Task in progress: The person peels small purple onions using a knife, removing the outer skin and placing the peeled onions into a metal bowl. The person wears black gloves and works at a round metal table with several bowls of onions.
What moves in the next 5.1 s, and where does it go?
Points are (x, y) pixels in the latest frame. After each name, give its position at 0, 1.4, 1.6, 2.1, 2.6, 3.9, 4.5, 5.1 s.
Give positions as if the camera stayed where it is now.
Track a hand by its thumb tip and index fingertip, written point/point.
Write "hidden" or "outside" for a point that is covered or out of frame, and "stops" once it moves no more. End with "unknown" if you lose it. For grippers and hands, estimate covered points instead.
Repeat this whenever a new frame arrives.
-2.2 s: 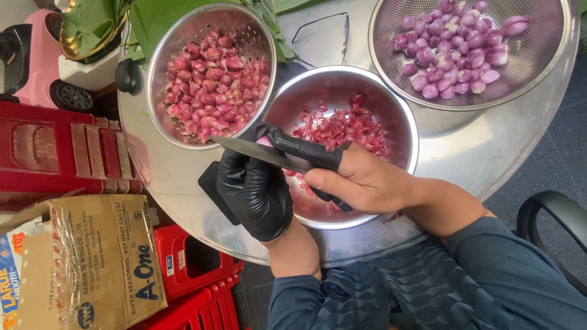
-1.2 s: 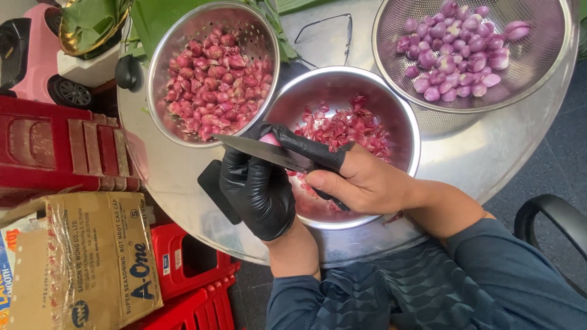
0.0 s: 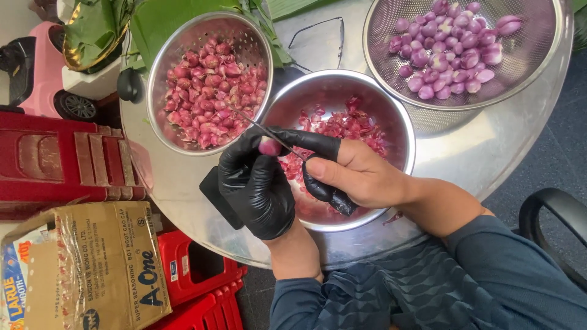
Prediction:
kitchen knife with black handle: (292, 150) (280, 158) (285, 139) (282, 155) (281, 156) (285, 154) (289, 155) (281, 163)
left hand: (264, 135)/(260, 117) (239, 144)/(236, 136) (239, 145)/(237, 137) (237, 146)/(234, 138) (239, 147)/(236, 140) (260, 140)/(255, 132) (256, 151)/(252, 145) (255, 156)/(248, 154)
right hand: (308, 166)/(285, 159) (304, 173)/(306, 198) (308, 161)/(308, 184) (303, 176)/(296, 196) (304, 174)/(304, 193) (305, 168)/(299, 170) (311, 167)/(309, 192) (305, 175)/(309, 199)

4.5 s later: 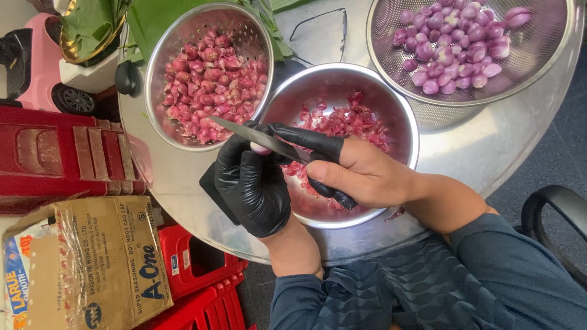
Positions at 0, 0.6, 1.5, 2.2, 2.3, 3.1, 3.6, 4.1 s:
kitchen knife with black handle: (288, 151) (280, 159) (276, 156) (282, 154) (286, 148) (286, 140) (281, 147) (276, 159)
left hand: (254, 146)/(250, 140) (253, 152)/(246, 149) (251, 150)/(248, 142) (254, 146)/(246, 139) (254, 146)/(245, 138) (255, 145)/(242, 135) (254, 142)/(235, 112) (261, 127)/(244, 102)
right hand: (310, 164)/(308, 189) (304, 171)/(308, 197) (299, 171)/(297, 190) (304, 169)/(294, 184) (304, 163)/(293, 178) (312, 159)/(294, 152) (308, 167)/(300, 179) (301, 174)/(290, 180)

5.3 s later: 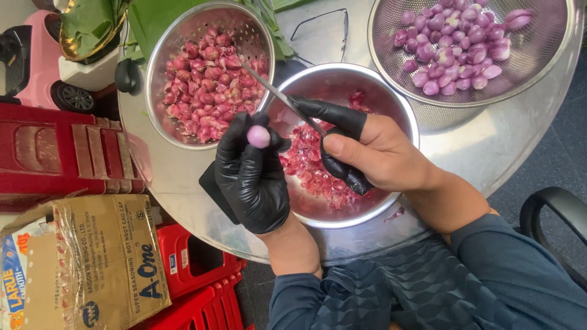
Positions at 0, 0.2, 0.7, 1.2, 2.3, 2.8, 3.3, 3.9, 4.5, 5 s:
kitchen knife with black handle: (305, 117) (301, 129) (314, 135) (318, 175) (345, 150) (338, 162) (318, 167) (299, 177) (288, 180) (281, 178)
small purple onion: (259, 137) (245, 138) (233, 146) (340, 100) hidden hidden hidden hidden hidden hidden
small purple onion: hidden hidden hidden hidden hidden hidden hidden (262, 186) (270, 163) (270, 161)
left hand: (254, 149)/(239, 123) (245, 145)/(226, 122) (234, 154)/(212, 135) (370, 81)/(365, 61) (289, 222)/(269, 201) (286, 197)/(275, 194) (276, 210)/(274, 204) (266, 191)/(251, 175) (276, 162)/(256, 155) (269, 159)/(251, 155)
right hand: (325, 138)/(316, 155) (324, 149)/(299, 119) (340, 160)/(309, 132) (353, 194)/(339, 183) (365, 186)/(347, 128) (357, 192)/(334, 138) (339, 197)/(308, 140) (325, 203)/(294, 155) (315, 202)/(287, 154) (298, 197)/(277, 180)

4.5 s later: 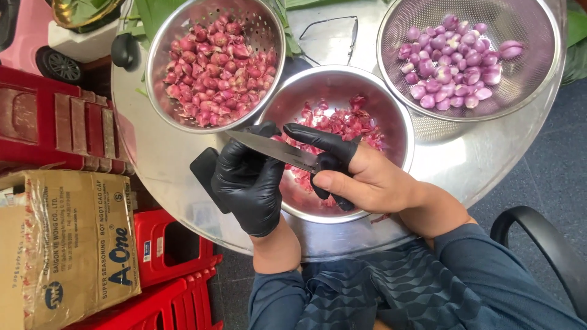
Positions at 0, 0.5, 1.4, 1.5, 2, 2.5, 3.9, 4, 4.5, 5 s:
kitchen knife with black handle: (295, 158) (288, 156) (294, 138) (297, 131) (285, 152) (281, 148) (291, 130) (291, 129) (282, 144) (280, 146)
small purple onion: (278, 140) (280, 137) (299, 132) (294, 139) (274, 134) hidden (281, 132) (280, 131) (272, 123) (272, 125)
left hand: (284, 140)/(266, 130) (279, 136)/(263, 128) (300, 142)/(289, 131) (300, 139)/(286, 127) (277, 135)/(260, 124) (280, 137)/(263, 125) (274, 136)/(264, 122) (275, 137)/(264, 116) (276, 130)/(253, 114) (275, 130)/(255, 116)
right hand: (320, 180)/(296, 133) (302, 175)/(284, 157) (306, 158)/(297, 145) (313, 155)/(300, 127) (306, 173)/(283, 129) (311, 170)/(288, 154) (307, 153)/(290, 123) (306, 152)/(291, 110) (304, 163)/(285, 153) (305, 168)/(285, 149)

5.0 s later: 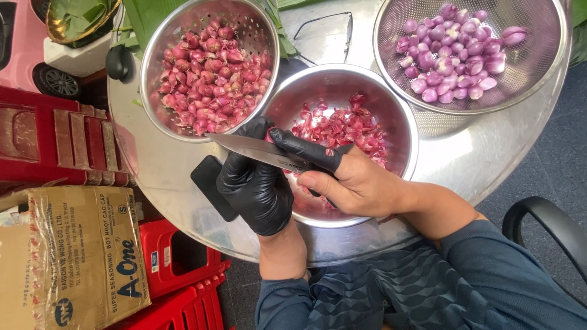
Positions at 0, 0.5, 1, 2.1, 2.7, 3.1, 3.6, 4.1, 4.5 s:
kitchen knife with black handle: (283, 159) (298, 120) (301, 118) (301, 140) (297, 149) (308, 122) (319, 111) (319, 118) (300, 145)
small purple onion: (272, 136) (276, 137) (271, 139) (277, 138) (276, 145) (273, 139) (266, 138) (250, 138) (268, 134)
left hand: (276, 141)/(254, 129) (278, 139)/(264, 124) (270, 144)/(259, 124) (268, 142)/(257, 129) (277, 145)/(261, 133) (272, 148)/(257, 127) (260, 148)/(252, 128) (249, 150)/(239, 123) (260, 145)/(247, 124)
right hand: (310, 180)/(287, 161) (321, 152)/(307, 125) (324, 143)/(316, 162) (320, 155)/(298, 162) (319, 164)/(299, 166) (331, 147)/(306, 127) (340, 130)/(319, 107) (337, 135)/(318, 124) (326, 162)/(290, 139)

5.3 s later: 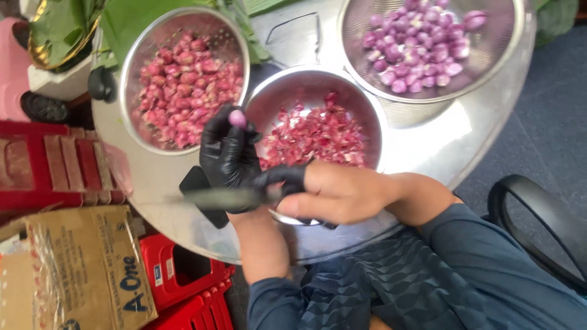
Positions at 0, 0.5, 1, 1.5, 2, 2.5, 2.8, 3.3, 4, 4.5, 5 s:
kitchen knife with black handle: (249, 195) (299, 182) (304, 153) (299, 149) (285, 147) (265, 160) (258, 160) (257, 163) (258, 162) (262, 144) (263, 142)
small purple onion: hidden hidden hidden hidden (186, 119) (250, 147) (253, 149) (248, 148) (255, 148) (267, 142) (263, 148)
left hand: (242, 123)/(231, 109) (382, 55)/(376, 23) (214, 114)/(217, 111) (204, 125)/(214, 115) (187, 122)/(177, 105) (251, 149)/(234, 135) (255, 146)/(240, 138) (251, 146)/(242, 141) (260, 147)/(246, 142) (272, 145)/(264, 139) (270, 152)/(251, 141)
right hand: (285, 208)/(283, 215) (323, 198)/(287, 159) (335, 180)/(297, 137) (332, 179)/(294, 134) (323, 172)/(301, 177) (291, 174)/(257, 145) (282, 178)/(252, 140) (276, 183)/(248, 152) (270, 178)/(248, 152) (276, 162)/(275, 165) (284, 163)/(270, 142)

